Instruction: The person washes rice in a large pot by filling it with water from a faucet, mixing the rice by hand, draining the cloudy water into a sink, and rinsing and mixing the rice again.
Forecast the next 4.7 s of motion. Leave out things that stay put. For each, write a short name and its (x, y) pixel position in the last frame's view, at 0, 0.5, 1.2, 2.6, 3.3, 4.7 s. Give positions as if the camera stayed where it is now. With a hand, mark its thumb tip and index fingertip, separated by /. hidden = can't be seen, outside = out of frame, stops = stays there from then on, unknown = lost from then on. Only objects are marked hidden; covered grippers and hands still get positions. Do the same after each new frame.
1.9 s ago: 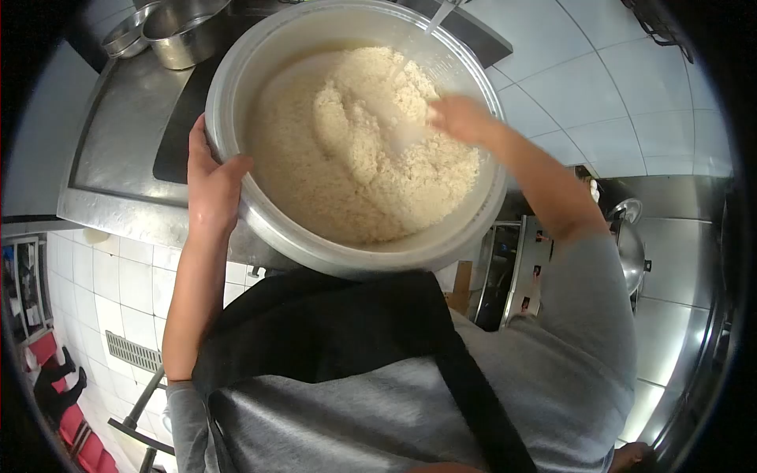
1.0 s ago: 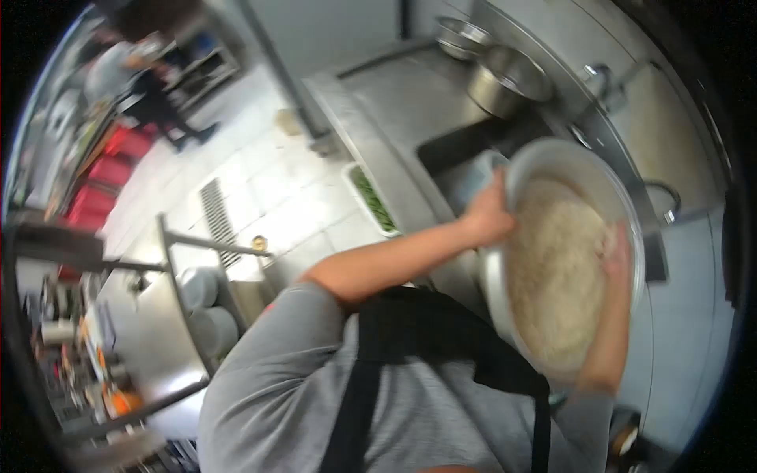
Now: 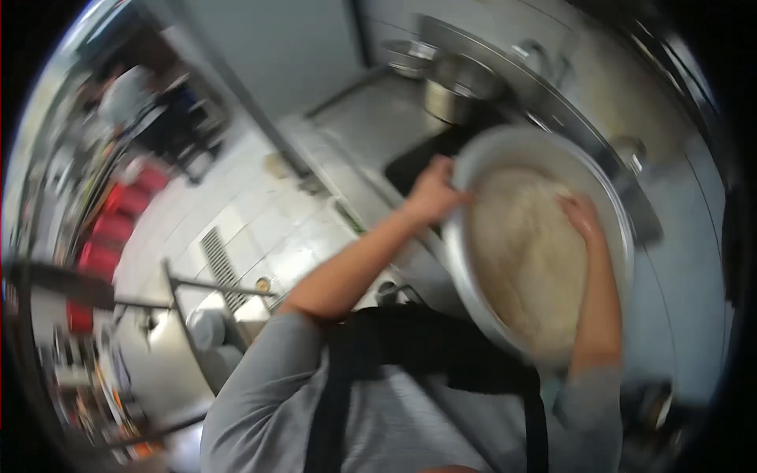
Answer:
left hand: (471, 200)/(452, 165) (477, 197)/(473, 170) stops
right hand: (561, 201)/(565, 206) (585, 197)/(582, 195) (614, 197)/(612, 208) (591, 276)/(580, 292) (530, 258)/(528, 236) (535, 248)/(520, 262)

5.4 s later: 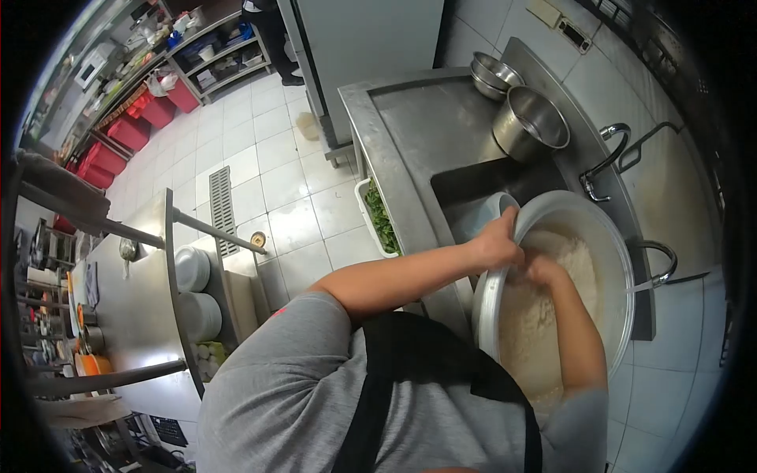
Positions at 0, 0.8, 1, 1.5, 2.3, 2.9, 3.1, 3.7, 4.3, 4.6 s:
white rice: (544, 310) (537, 315) (539, 313) (548, 307) (545, 290) (546, 302) (551, 298) (555, 292) (545, 300) (553, 300)
left hand: (521, 257)/(521, 217) (520, 258)/(524, 219) (512, 257)/(515, 215) (511, 256)/(510, 214) (516, 267)/(512, 217) (513, 265)/(509, 213) (512, 263)/(509, 212) (512, 268)/(508, 213) stops
right hand: (513, 287)/(516, 257) (499, 293)/(506, 286) (543, 277)/(551, 279) (539, 332)/(524, 336) (565, 249)/(569, 245) (518, 370)/(532, 333) (504, 351)/(511, 329) (569, 285)/(582, 286) (543, 308)/(524, 303) (584, 273)/(587, 266)

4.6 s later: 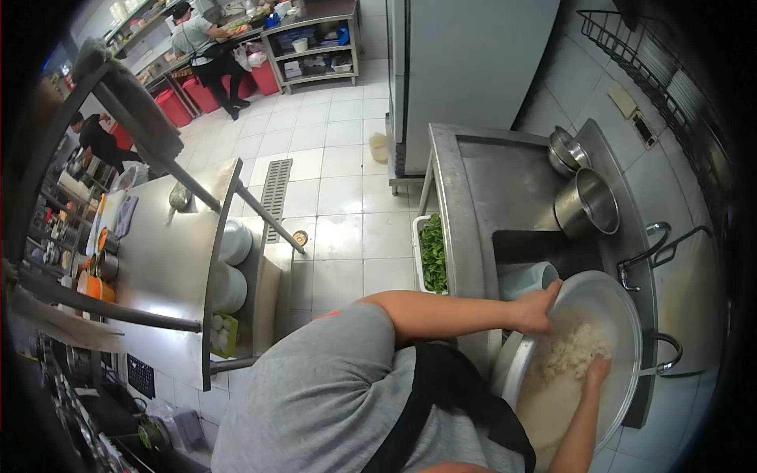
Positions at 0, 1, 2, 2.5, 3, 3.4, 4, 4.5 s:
white rice: (568, 369) (566, 369) (560, 383) (561, 371) (552, 375) (554, 377) (567, 383) (551, 380)
right hand: (600, 352)/(603, 347) (507, 410)/(517, 389) (547, 396)/(527, 397) (592, 347)/(589, 351) (542, 394)/(557, 368) (504, 392)/(512, 378) (579, 381)/(580, 382) (549, 358)/(537, 349)

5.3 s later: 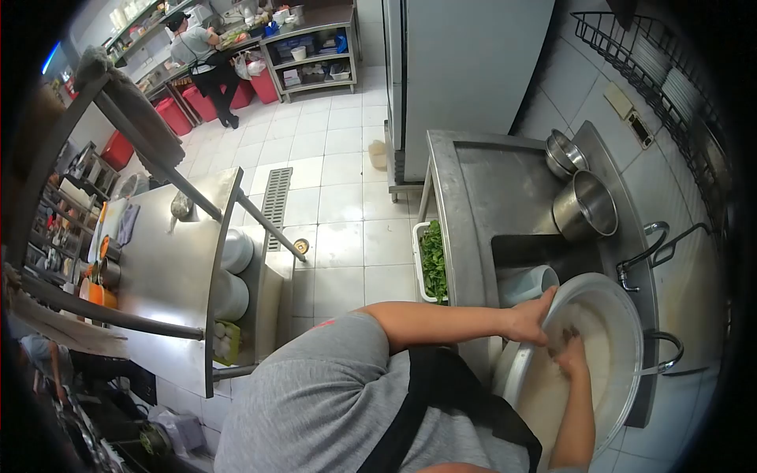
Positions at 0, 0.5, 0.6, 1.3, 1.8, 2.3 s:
white rice: (563, 376) (566, 371) (566, 372) (552, 387) (550, 374) (547, 376)
right hand: (549, 353)/(566, 331) (512, 418)/(527, 394) (511, 399)/(525, 381) (578, 382)/(564, 393) (561, 358)/(547, 346) (564, 326)/(574, 319)

